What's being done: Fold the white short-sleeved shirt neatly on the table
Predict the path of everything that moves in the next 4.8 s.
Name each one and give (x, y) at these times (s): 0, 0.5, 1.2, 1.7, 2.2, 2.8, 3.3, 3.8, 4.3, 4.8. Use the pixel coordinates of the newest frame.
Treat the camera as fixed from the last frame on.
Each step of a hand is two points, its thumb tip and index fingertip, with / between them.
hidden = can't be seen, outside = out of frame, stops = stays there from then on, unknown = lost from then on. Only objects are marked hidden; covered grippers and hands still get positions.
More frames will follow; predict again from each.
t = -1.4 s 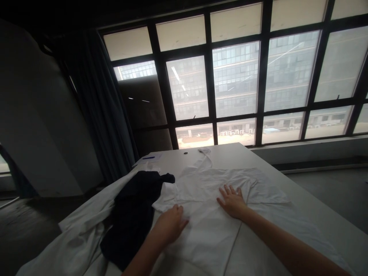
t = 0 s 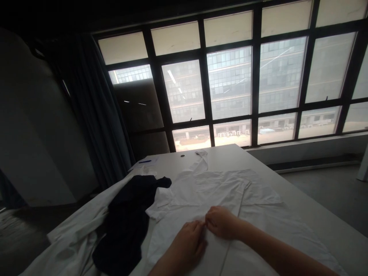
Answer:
white shirt: (217, 221) (217, 220) (220, 228) (215, 225) (215, 225) (215, 222) (215, 223) (215, 222) (220, 226) (222, 228)
left hand: (203, 244)/(208, 227) outside/(211, 236) (215, 207)/(215, 210) (226, 191)/(223, 192) (235, 197)/(234, 191) (251, 212)/(248, 198) (250, 210)/(242, 191) (248, 210)/(247, 198) (207, 262)/(206, 229) outside/(176, 245)
right hand: (209, 229)/(207, 228) (230, 195)/(233, 184) (243, 197)/(243, 194) (244, 195)/(248, 199) (243, 194)/(242, 190) (245, 184)/(247, 184) (245, 181)/(243, 181) (230, 188)/(228, 183) unknown

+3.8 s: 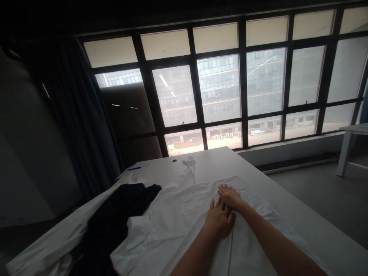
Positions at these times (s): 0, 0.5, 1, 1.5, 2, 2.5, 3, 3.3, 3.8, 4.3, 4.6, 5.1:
white shirt: (204, 230) (208, 235) (211, 236) (214, 243) (214, 240) (215, 241) (216, 239) (218, 242) (216, 239) (220, 239) (223, 236) (222, 236)
left hand: (236, 215)/(235, 202) outside/(194, 239) outside/(161, 261) outside/(173, 264) (183, 212)/(180, 201) (177, 205)/(172, 201) (170, 203)/(164, 200) (168, 210)/(166, 204) (167, 221)/(171, 209) (173, 202)/(172, 192) (181, 203)/(183, 199) (174, 200)/(172, 200)

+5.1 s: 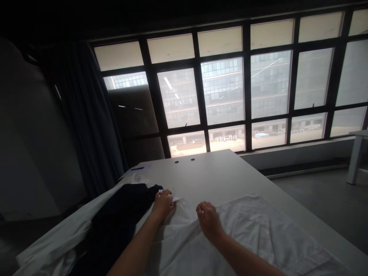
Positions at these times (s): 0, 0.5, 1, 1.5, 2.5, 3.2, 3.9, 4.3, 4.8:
white shirt: (223, 242) (221, 245) (220, 248) (221, 249) (220, 249) (219, 247) (219, 245) stops
left hand: (175, 201)/(174, 202) (179, 186)/(185, 187) (148, 267)/(165, 240) (145, 241)/(148, 243) (156, 230)/(156, 234) (154, 238)/(157, 228) (153, 225)/(160, 220) (183, 237)/(185, 218) (181, 244)/(187, 223)
right hand: (199, 207)/(198, 213) (212, 195)/(208, 199) (197, 216)/(195, 211) (198, 216)/(194, 212) (196, 219)/(192, 217) (198, 222)/(193, 216) (197, 219)/(193, 211) (198, 213)/(195, 208) (196, 207)/(192, 207)

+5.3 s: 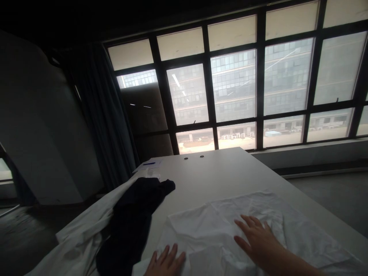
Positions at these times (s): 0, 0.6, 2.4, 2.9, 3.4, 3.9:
white shirt: (229, 238) (226, 227) (226, 229) (227, 231) stops
left hand: outside/(183, 253) (186, 228)/(184, 207) (229, 249)/(231, 230) (218, 210)/(216, 218) (214, 202)/(214, 210) (233, 257)/(230, 243)
right hand: (235, 237)/(233, 223) (229, 207)/(229, 199) unknown

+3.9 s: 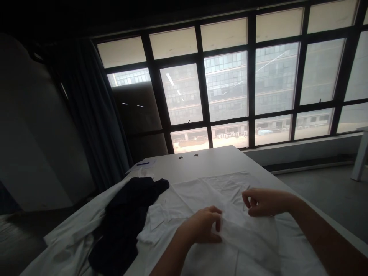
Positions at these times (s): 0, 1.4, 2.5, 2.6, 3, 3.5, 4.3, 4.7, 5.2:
white shirt: (217, 222) (216, 224) (216, 223) (217, 223) (219, 223) (225, 230) (220, 228) stops
left hand: (221, 245)/(218, 233) (229, 234)/(221, 207) (256, 266)/(250, 239) (257, 266)/(246, 225) (216, 223)/(208, 203) (216, 253)/(218, 235) (166, 209)/(165, 214) (164, 207)/(163, 214) (163, 207)/(162, 213)
right hand: (248, 211)/(248, 205) (255, 220)/(263, 229) (259, 236)/(253, 228) (254, 237)/(245, 223) (251, 260)/(239, 231) (232, 240)/(233, 233) (200, 191)/(199, 193) (197, 193)/(197, 193) (197, 192)/(197, 192)

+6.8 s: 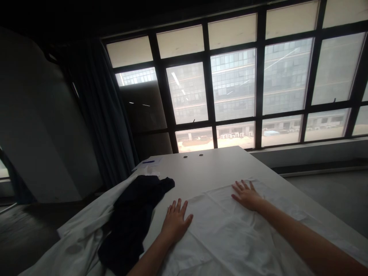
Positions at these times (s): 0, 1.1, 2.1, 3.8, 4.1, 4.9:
white shirt: (227, 232) (225, 225) (225, 222) (225, 210) (224, 210) (221, 210)
left hand: (192, 215)/(186, 201) (190, 219)/(187, 204) (202, 242)/(202, 220) (170, 227)/(171, 231) (174, 224)/(172, 231) (169, 224)/(169, 231)
right hand: (232, 195)/(232, 185) (244, 207)/(245, 194) (239, 236)/(232, 213) (311, 214)/(309, 212) (302, 213)/(302, 213) (299, 210)/(300, 212)

